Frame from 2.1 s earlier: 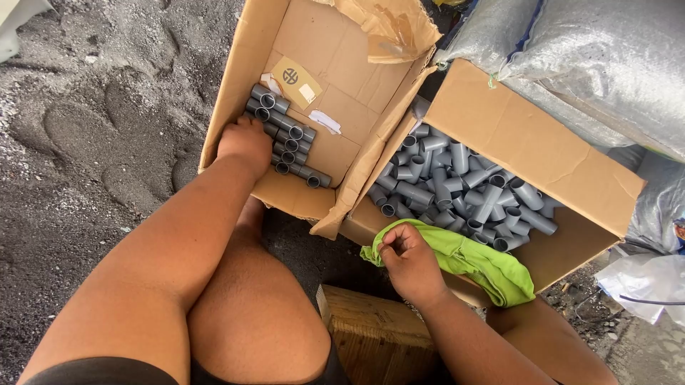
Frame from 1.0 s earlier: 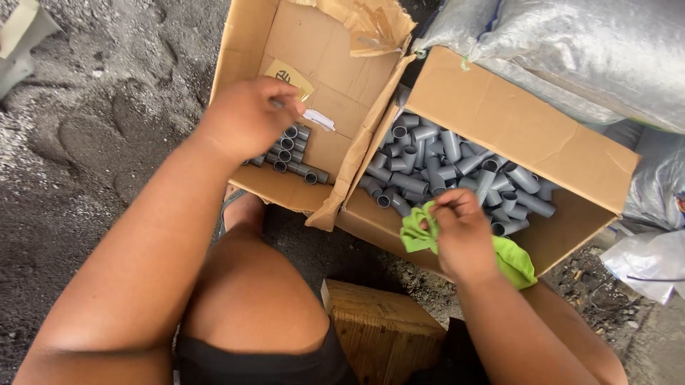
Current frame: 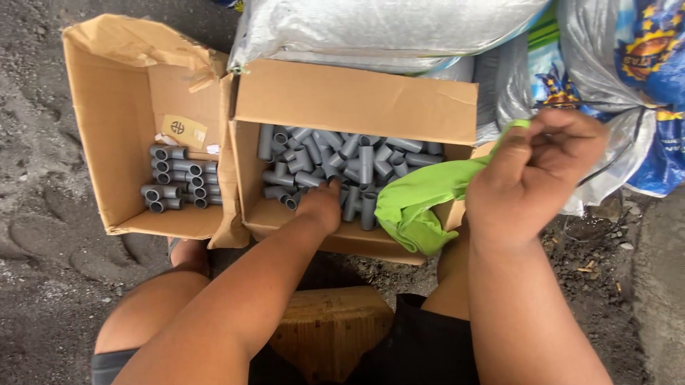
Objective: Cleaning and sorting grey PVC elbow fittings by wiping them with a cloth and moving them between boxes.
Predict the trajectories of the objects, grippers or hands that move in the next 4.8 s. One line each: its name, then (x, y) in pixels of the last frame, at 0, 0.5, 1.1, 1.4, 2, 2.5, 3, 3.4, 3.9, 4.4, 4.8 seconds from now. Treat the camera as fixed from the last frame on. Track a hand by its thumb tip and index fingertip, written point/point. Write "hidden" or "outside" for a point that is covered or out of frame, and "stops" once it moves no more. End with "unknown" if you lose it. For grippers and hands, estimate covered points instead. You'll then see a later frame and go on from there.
green cloth: (420, 203) (406, 220) (338, 207) (330, 185) (390, 218) (398, 219) (404, 223) (320, 206) (337, 212) (323, 199) (409, 231)
grey PVC tee fitting: hidden (330, 167) (317, 180) (308, 173) (283, 176) (291, 173) (302, 173) (297, 163) (296, 168) (308, 178) (312, 176)
left hand: (330, 209)/(335, 182) (335, 163)/(336, 150) (291, 157)/(323, 174) (279, 158)/(312, 158) (275, 178)/(292, 144) (283, 178)/(297, 149) (303, 187)/(311, 144) (307, 162)/(307, 142) (326, 183)/(308, 159) (314, 186)/(318, 148) (309, 188)/(313, 143)
right hand: (527, 141)/(544, 118) (421, 156)/(429, 149) (332, 191)/(339, 187) (335, 157)/(338, 147) (303, 169)/(285, 151) (320, 157)/(310, 141) (322, 173)/(308, 147) (317, 175)/(312, 161) (332, 178)/(326, 170) (327, 169)/(320, 158) (324, 176)/(314, 155)

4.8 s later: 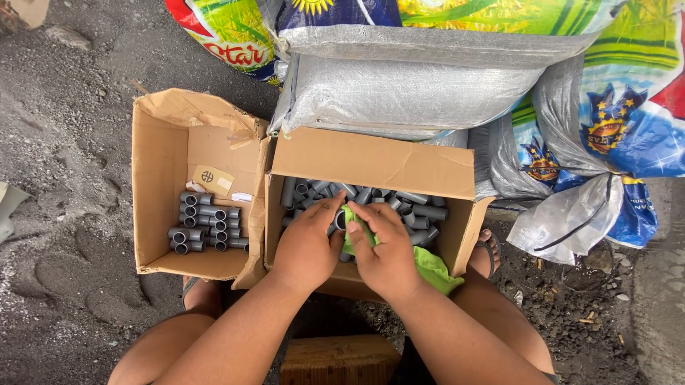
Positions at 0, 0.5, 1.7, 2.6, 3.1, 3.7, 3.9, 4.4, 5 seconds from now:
grey PVC tee fitting: (341, 220) (337, 221) (337, 211) (330, 211) (330, 211) (332, 210) (335, 210) (337, 212) (331, 210)
left hand: (337, 231)/(343, 193) (333, 232)/(327, 207) (342, 211)/(342, 220) (327, 206)/(331, 213) (325, 207)/(330, 215) (320, 206)/(325, 207) (324, 207)/(330, 208) (328, 210)/(338, 209) (326, 215)/(336, 205)
right hand: (356, 220)/(349, 203) (352, 216)/(348, 208) (359, 217)/(356, 200) (338, 238)/(337, 218) (334, 238)/(332, 225) (355, 218)/(356, 205) (335, 241)/(334, 230) (359, 223)/(357, 209) (344, 230)/(344, 218)

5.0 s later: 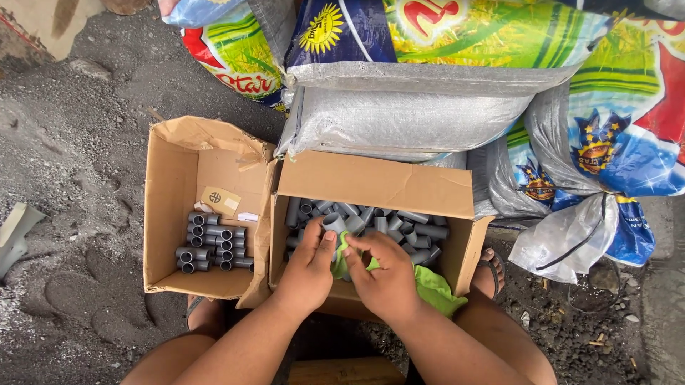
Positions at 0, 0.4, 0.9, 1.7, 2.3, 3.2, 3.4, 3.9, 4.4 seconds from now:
green cloth: (430, 289) (432, 288) (434, 285) (437, 283) (432, 289) (431, 289) (359, 267) (377, 262) (374, 257)
grey PVC tee fitting: (335, 228) (338, 228) (343, 228) (347, 232) (344, 235) (342, 245) (347, 238) (349, 240) (354, 250)
left hand: (330, 232)/(340, 223) (328, 229)/(341, 220) (338, 230)/(342, 222) (345, 237)/(354, 225) (348, 238)/(350, 239) (350, 239)/(353, 253) (354, 240)/(356, 227) (368, 259)/(344, 216) (362, 278)/(352, 210)
right hand: (348, 247)/(347, 235) (353, 238)/(351, 230) (357, 242)/(357, 235) (361, 238)/(362, 230) (355, 248)/(356, 219) (351, 251)/(345, 242) (367, 235)/(360, 240) (364, 240)/(369, 236) (370, 242)/(372, 220)

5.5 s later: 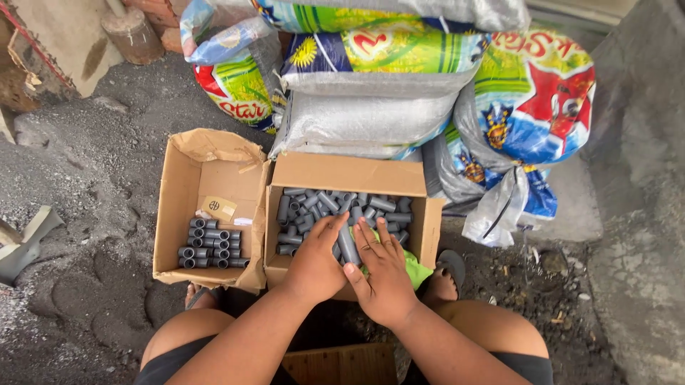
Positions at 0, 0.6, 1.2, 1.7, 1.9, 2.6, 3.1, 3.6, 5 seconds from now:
green cloth: (415, 272) (415, 272) (422, 284) (354, 266) (349, 262) (349, 236) (356, 221) (351, 223) (353, 229)
grey PVC tee fitting: (348, 245) (414, 238) (354, 264) (333, 223) (333, 229) (335, 200) (340, 190) (339, 197) (337, 203)
left hand: (350, 262)/(346, 213) (412, 263)/(411, 205) (367, 291)/(353, 235) (345, 252)/(334, 196) (342, 256)/(336, 204) (345, 216)/(330, 179) (346, 207)/(331, 171) (339, 213)/(338, 175) (343, 208)/(341, 184)
right hand: (349, 266)/(356, 227) (413, 263)/(429, 222) (361, 272)/(359, 235) (350, 214)/(337, 205) (355, 227)/(342, 216) (346, 202)/(342, 190) (362, 181)/(359, 173) (354, 190)/(350, 183) (351, 190)/(349, 186)

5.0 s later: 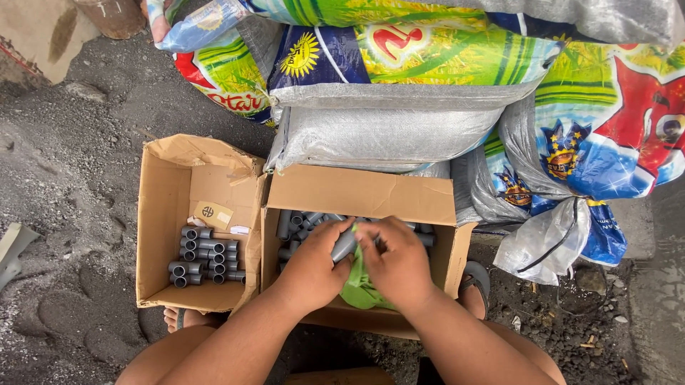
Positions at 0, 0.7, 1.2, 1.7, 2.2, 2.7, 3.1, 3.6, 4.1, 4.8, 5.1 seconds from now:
left hand: (351, 254)/(350, 217) (346, 253)/(347, 221) (348, 252)/(337, 232) (342, 251)/(338, 237) (338, 253)/(345, 250) (330, 258)/(338, 251) (329, 265)/(336, 261) (329, 265)/(336, 260) (349, 258)/(332, 240) (342, 247)/(344, 219) (343, 246)/(339, 220)
right hand: (361, 233)/(359, 227) (354, 242)/(352, 233) (371, 225)/(369, 218) (365, 231)/(361, 225) (355, 246)/(350, 238) (356, 241)/(350, 237) (354, 244)/(347, 246) (363, 234)/(358, 229) (358, 246)/(353, 235) (364, 238)/(360, 217) (357, 241)/(351, 226)

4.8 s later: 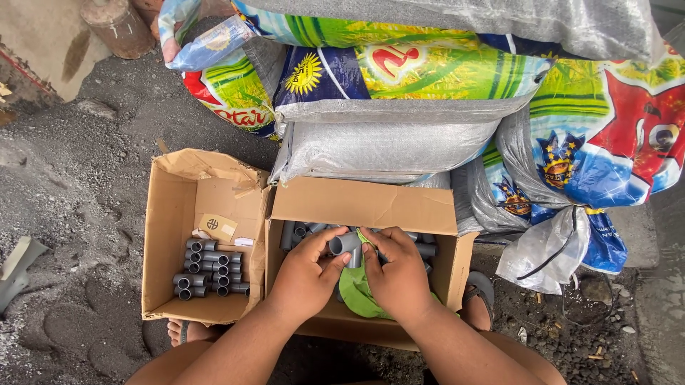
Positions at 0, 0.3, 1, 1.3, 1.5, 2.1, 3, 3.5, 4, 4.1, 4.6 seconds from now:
grey PVC tee fitting: (347, 246) (342, 249) (345, 254) (346, 257) (340, 253) (343, 259) (351, 251) (343, 249) (345, 246) (348, 251) (345, 252)
left hand: (345, 256)/(346, 230) (346, 255)/(342, 230) (339, 241)/(339, 230) (341, 244)/(345, 233) (335, 239)/(338, 229) (337, 246)/(341, 233) (352, 267)/(343, 240) (345, 255)/(335, 232) (346, 247)/(330, 249) (355, 254)/(339, 246) (344, 245)/(338, 258)
right hand: (367, 247)/(363, 227) (360, 251)/(354, 235) (360, 256)/(351, 245) (361, 253)/(352, 246) (353, 263)/(345, 252) (358, 249)/(351, 241) (374, 237)/(366, 230) (364, 247)/(357, 241) (373, 241)/(366, 234) (372, 235)/(365, 227) (361, 250)/(358, 241)

